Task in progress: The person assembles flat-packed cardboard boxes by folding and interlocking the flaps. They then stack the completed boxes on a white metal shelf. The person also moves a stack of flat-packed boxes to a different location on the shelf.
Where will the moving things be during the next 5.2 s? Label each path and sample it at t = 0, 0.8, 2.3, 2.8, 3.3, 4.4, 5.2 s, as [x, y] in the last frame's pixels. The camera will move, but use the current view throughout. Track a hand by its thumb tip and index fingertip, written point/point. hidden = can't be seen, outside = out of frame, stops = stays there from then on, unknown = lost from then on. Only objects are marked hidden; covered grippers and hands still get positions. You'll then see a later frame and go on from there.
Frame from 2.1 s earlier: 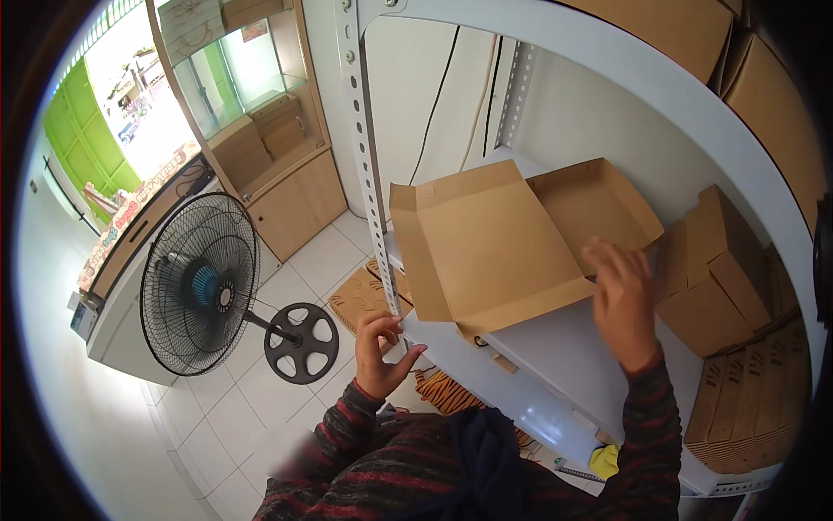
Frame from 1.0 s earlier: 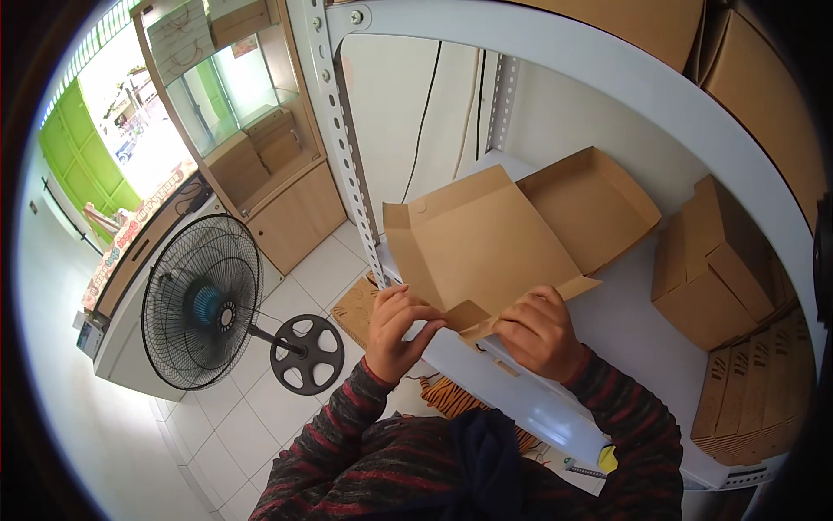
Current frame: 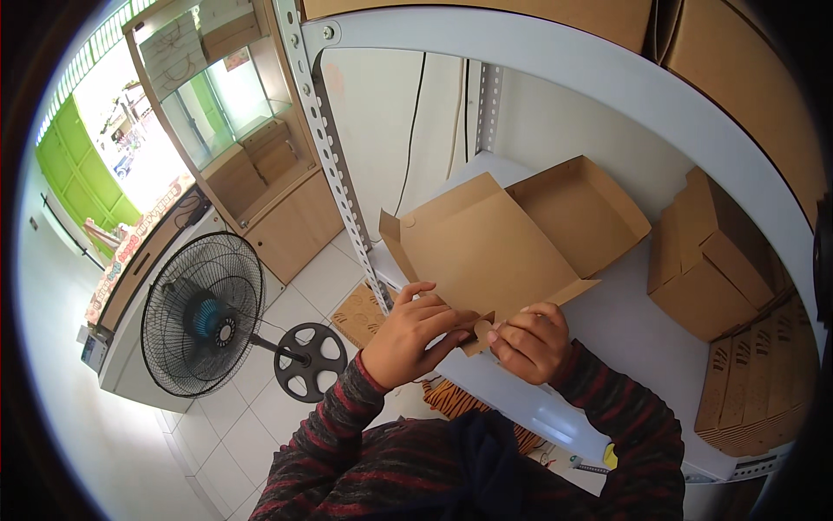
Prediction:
plain brown folding cardboard box: [508, 247] [508, 243] [499, 307] [490, 316] [516, 262] [498, 239] [486, 236]
left hand: [465, 335]/[476, 317] [465, 341]/[477, 325] [344, 283]/[363, 269] [407, 304]/[395, 271] [445, 308]/[460, 294] [507, 318]/[518, 312] [547, 303]/[549, 298]
right hand: [497, 341]/[498, 339] [492, 328]/[488, 308] [593, 417]/[585, 418] [627, 378]/[620, 384] [627, 252]/[617, 239] [590, 322]/[601, 314] [567, 327]/[589, 315]

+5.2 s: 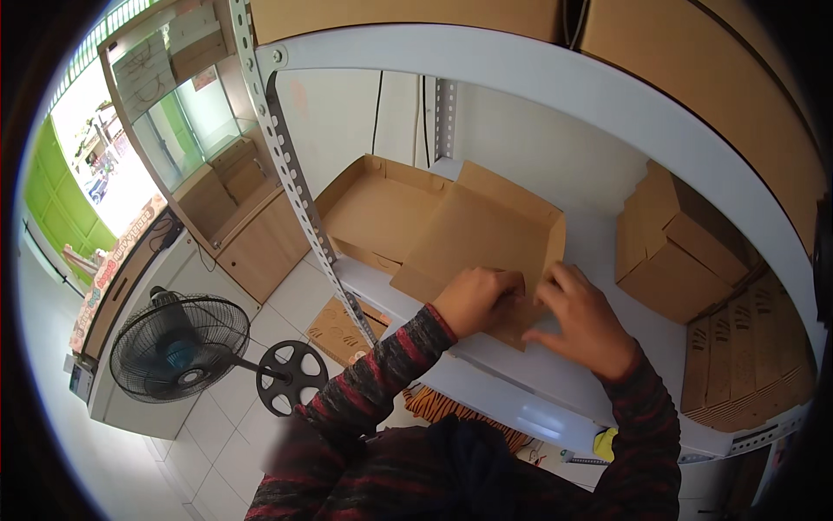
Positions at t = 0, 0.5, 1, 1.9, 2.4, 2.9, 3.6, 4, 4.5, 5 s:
plain brown folding cardboard box: [445, 238] [444, 230] [448, 218] [451, 226] [451, 228] [451, 225] [451, 226] [452, 227] [448, 226] [448, 220]
left hand: [512, 300]/[513, 295] [497, 303]/[505, 299] [504, 302]/[519, 295] [505, 300]/[515, 295] [506, 301]/[513, 301] [512, 309]/[521, 302] [512, 302]/[514, 297] [510, 307]/[516, 301] [513, 309]/[516, 305] [516, 289]/[522, 269]
right hand: [532, 322]/[552, 308] [514, 342]/[522, 345] [524, 325]/[527, 321] [528, 321]/[527, 312] [525, 324]/[524, 317] [531, 311]/[538, 310] [542, 306]/[552, 308] [542, 312]/[546, 313] [537, 310]/[540, 313] [552, 293]/[554, 289]

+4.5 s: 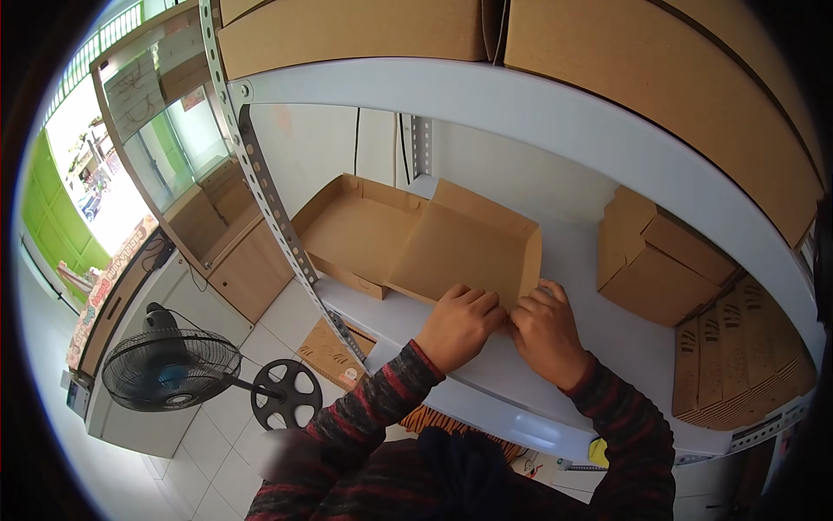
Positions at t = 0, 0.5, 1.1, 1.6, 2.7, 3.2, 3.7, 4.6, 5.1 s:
plain brown folding cardboard box: [423, 244] [422, 238] [493, 242] [460, 295] [467, 298] [458, 322] [462, 323] [419, 284] [436, 282]
left hand: [490, 323]/[493, 318] [490, 303]/[496, 283] [417, 319]/[424, 306] [470, 417]/[477, 362] [394, 255]/[393, 237] [371, 300]/[377, 280] [387, 331]/[395, 298] [454, 354]/[374, 317] [411, 349]/[343, 305]
right hand: [514, 322]/[517, 325] [528, 305]/[530, 301] [642, 237]/[640, 218] [553, 256]/[560, 249] [549, 301]/[542, 268] [549, 310]/[558, 273] [493, 401]/[534, 321] [432, 352]/[470, 303] [447, 358]/[478, 312]

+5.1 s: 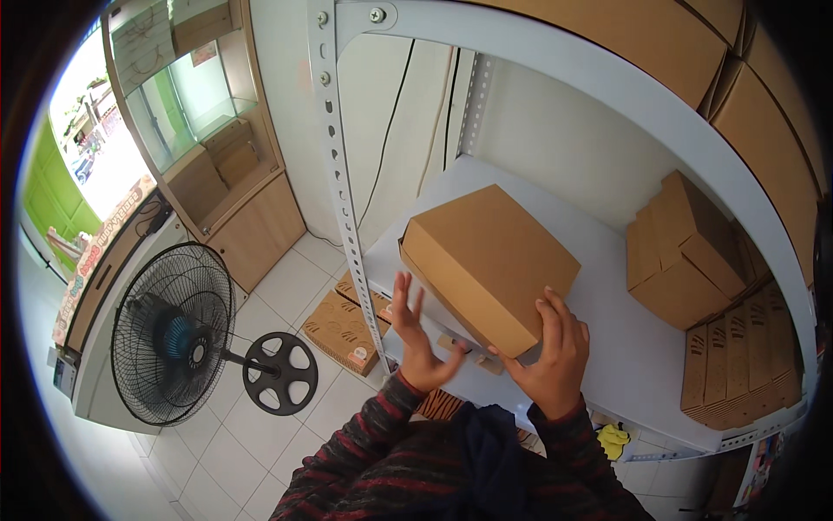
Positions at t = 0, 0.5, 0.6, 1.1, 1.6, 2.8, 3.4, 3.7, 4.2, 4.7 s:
plain brown folding cardboard box: [489, 267] [503, 276] [515, 284] [517, 282] [515, 285] [698, 286] hidden hidden hidden hidden
stack of striped printed boxes: [742, 358] [742, 358] [742, 358] [742, 358] [742, 358] [742, 358] [742, 358] [742, 358] [745, 375] [731, 386]
left hand: [463, 335]/[401, 288] [431, 312]/[416, 283] [442, 324]/[431, 299] [449, 326]/[443, 317] [424, 322]/[424, 322] [657, 290]/[639, 246] [618, 362]/[626, 323] [676, 368]/[675, 336] [693, 418]/[695, 375] [642, 471]/[660, 410]
right hand: [502, 346]/[542, 302] [469, 357]/[499, 288] [461, 340]/[480, 274] [481, 325]/[489, 273] [457, 349]/[466, 297] [724, 328]/[740, 303] [718, 435]/[729, 434] [734, 436]/[731, 435] [742, 429]/[740, 419] [726, 449]/[725, 433]

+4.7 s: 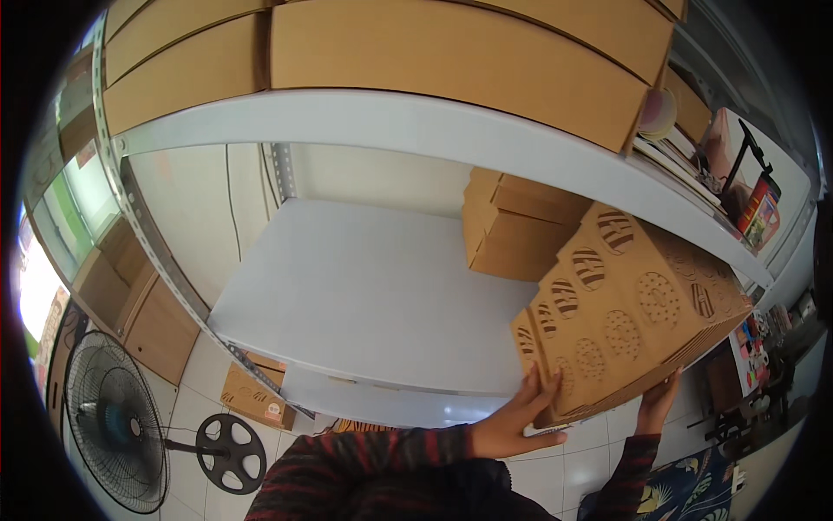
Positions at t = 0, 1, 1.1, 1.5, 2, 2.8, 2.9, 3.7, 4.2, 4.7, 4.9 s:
stack of plain brown boxes: [518, 228] [518, 228] [518, 228] [518, 228] [518, 228] [518, 228] [529, 235] [464, 229] stops
stack of striped printed boxes: [618, 319] [304, 225] [307, 214] [314, 203] [320, 216] [325, 210] stops
left hand: [560, 440]/[555, 372] [283, 312]/[260, 262] [281, 289]/[260, 243] [292, 240]/[265, 217] [291, 239]/[264, 216] [483, 294]/[459, 245] [486, 274]/[454, 234] [431, 255]/[385, 233] [523, 309]/[515, 279] [572, 295]/[562, 254] [575, 311]/[564, 267]
right hand: [681, 372]/[673, 356] [394, 310]/[429, 276] [387, 292]/[419, 258] [385, 249]/[411, 223] [382, 256]/[407, 225] [573, 291]/[572, 280] [559, 286]/[560, 273] [485, 285]/[491, 260] [656, 276]/[654, 275] [657, 273]/[654, 270] [666, 277]/[658, 271]

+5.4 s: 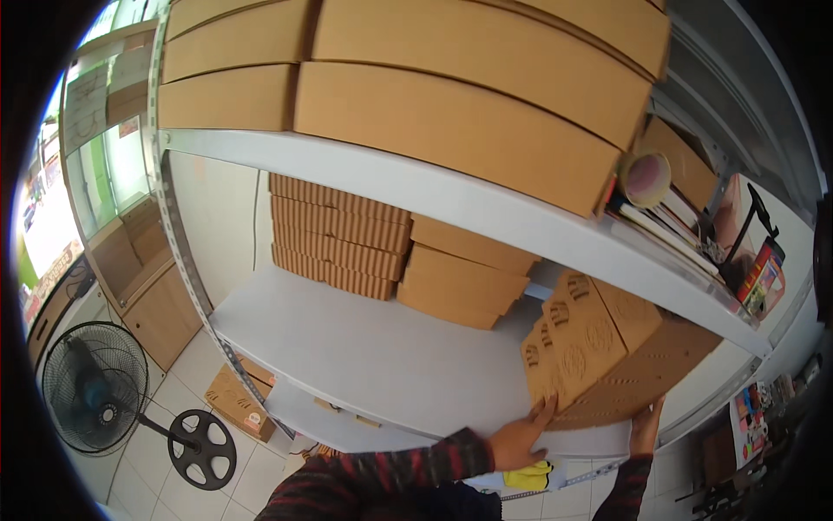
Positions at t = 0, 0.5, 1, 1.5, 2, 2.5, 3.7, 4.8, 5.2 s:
stack of striped printed boxes: [609, 354] [543, 354] [358, 295] [287, 271] [295, 266] [291, 247] [298, 251] stops
left hand: [542, 451]/[552, 393] [453, 482]/[469, 423] [292, 393]/[269, 346] [264, 324]/[224, 283] [263, 324]/[231, 284] [245, 303]/[218, 270] [290, 272]/[229, 256] [400, 425]/[374, 405] [527, 368]/[523, 366]
right hand: [664, 399]/[653, 387] [627, 422]/[617, 404] [459, 415]/[476, 389] [330, 397]/[374, 359] [323, 395]/[373, 357] [309, 400]/[361, 367] outside outside [538, 449]/[546, 450]

